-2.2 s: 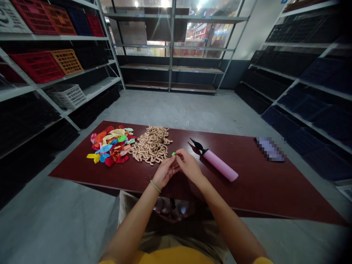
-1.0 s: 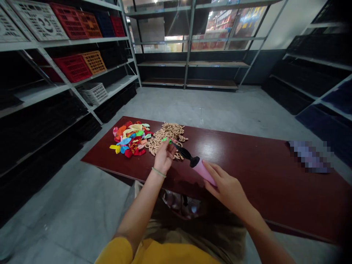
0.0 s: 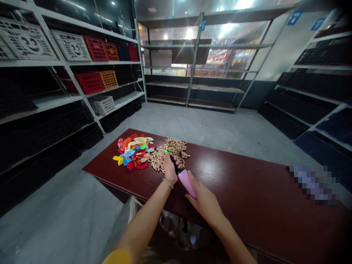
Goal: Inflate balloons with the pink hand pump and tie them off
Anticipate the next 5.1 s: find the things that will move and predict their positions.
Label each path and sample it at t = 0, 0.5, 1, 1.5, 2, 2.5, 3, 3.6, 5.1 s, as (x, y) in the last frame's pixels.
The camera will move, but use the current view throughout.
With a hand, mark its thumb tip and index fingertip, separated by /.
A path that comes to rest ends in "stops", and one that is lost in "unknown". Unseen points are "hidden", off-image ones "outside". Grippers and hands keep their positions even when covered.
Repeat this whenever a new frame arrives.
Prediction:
green balloon: (166, 151) (157, 145) (152, 142) (155, 145) (155, 145) (155, 142) (156, 143) (151, 142) (156, 139)
pink hand pump: (185, 180) (190, 189) (176, 180) (184, 182) (190, 195) (177, 181) (187, 192) (196, 200) (189, 193)
left hand: (168, 151)/(172, 155) (163, 149)/(166, 153) (157, 148)/(160, 152) (161, 151)/(164, 155) (161, 151)/(163, 155) (163, 150)/(166, 155) (165, 152)/(167, 157) (161, 150)/(163, 155) (165, 151)/(168, 155)
right hand: (191, 192)/(189, 172) (198, 201)/(193, 182) (184, 194)/(180, 176) (192, 195)/(187, 177) (199, 212)/(192, 193) (183, 196)/(180, 178) (194, 208)/(190, 188) (207, 218)/(200, 198) (197, 213)/(192, 193)

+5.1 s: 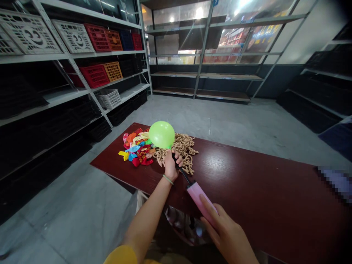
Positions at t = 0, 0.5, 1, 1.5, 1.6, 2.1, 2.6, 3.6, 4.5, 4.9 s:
green balloon: (162, 135) (163, 134) (163, 133) (163, 132) (159, 134) (161, 131) (162, 131) (167, 129) (164, 131) (161, 130)
pink hand pump: (198, 196) (186, 180) (201, 199) (191, 188) (198, 198) (183, 180) (195, 196) (185, 179) (186, 181) (197, 195)
right hand: (206, 217)/(201, 196) (191, 195)/(190, 177) (210, 220)/(205, 197) (196, 207)/(193, 186) (205, 219)/(201, 196) (188, 196)/(187, 177) (201, 216)/(198, 193) (190, 193)/(189, 175) (190, 196)/(189, 177) (204, 216)/(199, 194)

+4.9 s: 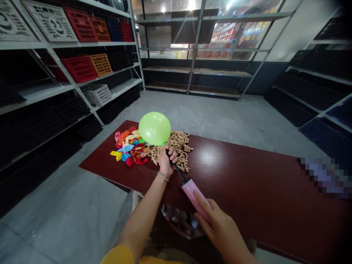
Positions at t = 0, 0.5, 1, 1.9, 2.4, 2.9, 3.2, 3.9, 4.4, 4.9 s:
green balloon: (155, 128) (155, 129) (154, 129) (154, 127) (154, 129) (161, 128) (164, 125) (180, 126) (181, 127) (173, 129)
pink hand pump: (193, 192) (186, 186) (191, 189) (185, 182) (201, 200) (191, 186) (199, 194) (240, 177) (244, 176) (240, 172)
left hand: (165, 144)/(168, 148) (164, 145)/(167, 149) (166, 145)/(169, 150) (168, 146)/(170, 151) (166, 145)/(169, 150) (171, 147)/(174, 152) (170, 147)/(173, 152) (181, 152)/(182, 153) (185, 155)/(186, 157) (178, 155)/(179, 157)
right hand: (200, 212)/(195, 192) (190, 202)/(186, 182) (194, 202)/(190, 183) (186, 192)/(184, 175) (206, 217)/(200, 196) (191, 199)/(188, 180) (204, 213)/(200, 192) (247, 185)/(242, 170) (236, 179)/(238, 163) (230, 173)/(233, 158)

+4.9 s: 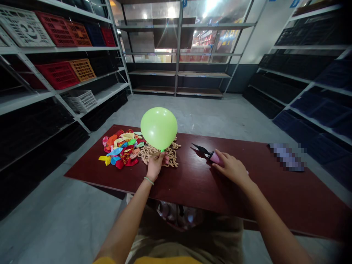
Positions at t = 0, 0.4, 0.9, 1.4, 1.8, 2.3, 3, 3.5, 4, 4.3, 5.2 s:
green balloon: (159, 128) (156, 128) (158, 128) (163, 129) (175, 137) (174, 136) (186, 152) (187, 160) (188, 172) stops
pink hand pump: (216, 158) (224, 165) stops
short piece of tan twine: hidden hidden (178, 147) (184, 146) (188, 151) (185, 152) (179, 163) (175, 163) (176, 166) (175, 162) (184, 153)
left hand: (166, 152)/(167, 154) (163, 152)/(166, 153) (163, 152)/(166, 154) (167, 151)/(169, 156) (170, 154)/(166, 162) (167, 153)/(163, 160) (179, 162)/(173, 168) (177, 153)/(170, 163) (189, 150)/(177, 159) (185, 145)/(175, 155) (184, 155)/(185, 146)
right hand: (214, 163)/(215, 150) (201, 153)/(201, 144) (181, 147)/(179, 148) (193, 146)/(190, 146) (185, 151)/(182, 143) (189, 153)/(184, 149) (180, 150)/(178, 153) (184, 149)/(180, 153) (183, 154)/(184, 155) (184, 151)/(186, 154) (186, 151)/(187, 156)

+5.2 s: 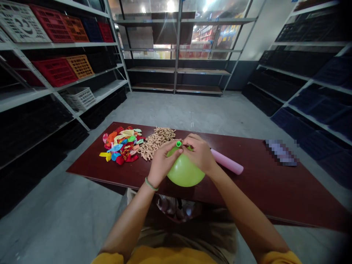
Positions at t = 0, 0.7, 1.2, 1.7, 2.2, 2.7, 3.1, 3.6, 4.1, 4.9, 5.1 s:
green balloon: (186, 166) (184, 165) (184, 169) (183, 168) (184, 184) (183, 139) (182, 142) (182, 142) (184, 145) (188, 149) (188, 150)
short piece of tan twine: (181, 148) (181, 148) (186, 155) (185, 152) (180, 150) (190, 143) (182, 154) (182, 156) (187, 154) (188, 158) (187, 158)
left hand: (181, 150)/(183, 141) (175, 149)/(177, 149) (179, 163)/(183, 163) (185, 164)/(190, 166) (177, 148)/(179, 148) (185, 150)/(191, 149) (179, 153)/(181, 153) (181, 152)/(181, 152) (182, 157)/(180, 160) (185, 160)/(185, 158) (187, 162)/(186, 162)
right hand: (183, 146)/(185, 151) (191, 147)/(187, 147) (192, 150)/(188, 152) (190, 146)/(186, 148) (195, 156)/(188, 154) (199, 140)/(196, 140) (192, 157)/(187, 158) (185, 158)/(181, 154) (193, 151)/(191, 151) (190, 153)/(187, 151) (185, 151)/(182, 150)

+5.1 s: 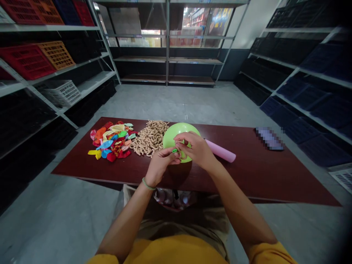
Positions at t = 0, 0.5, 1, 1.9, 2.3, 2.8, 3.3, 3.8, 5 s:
green balloon: (181, 142) (185, 143) (180, 139) (174, 133) (168, 128) (173, 134) (179, 141) (179, 139) (180, 102)
short piece of tan twine: (180, 150) (172, 151) (171, 150) (174, 151) (169, 152) (170, 151) (168, 149) (169, 146) (184, 122)
left hand: (180, 154)/(180, 154) (175, 150)/(174, 151) (174, 149)/(171, 150) (176, 150)/(175, 148) (171, 151)/(170, 149) (172, 149)/(172, 148) (166, 145)/(166, 146) (166, 143)/(165, 144) (149, 136)/(149, 132)
right hand: (178, 143)/(175, 142) (180, 153)/(178, 151) (178, 158)/(174, 160) (180, 150)/(179, 152) (174, 151)/(173, 152) (176, 151)/(175, 152) (179, 155)/(177, 156) (182, 154)/(179, 154) (184, 116)/(182, 118)

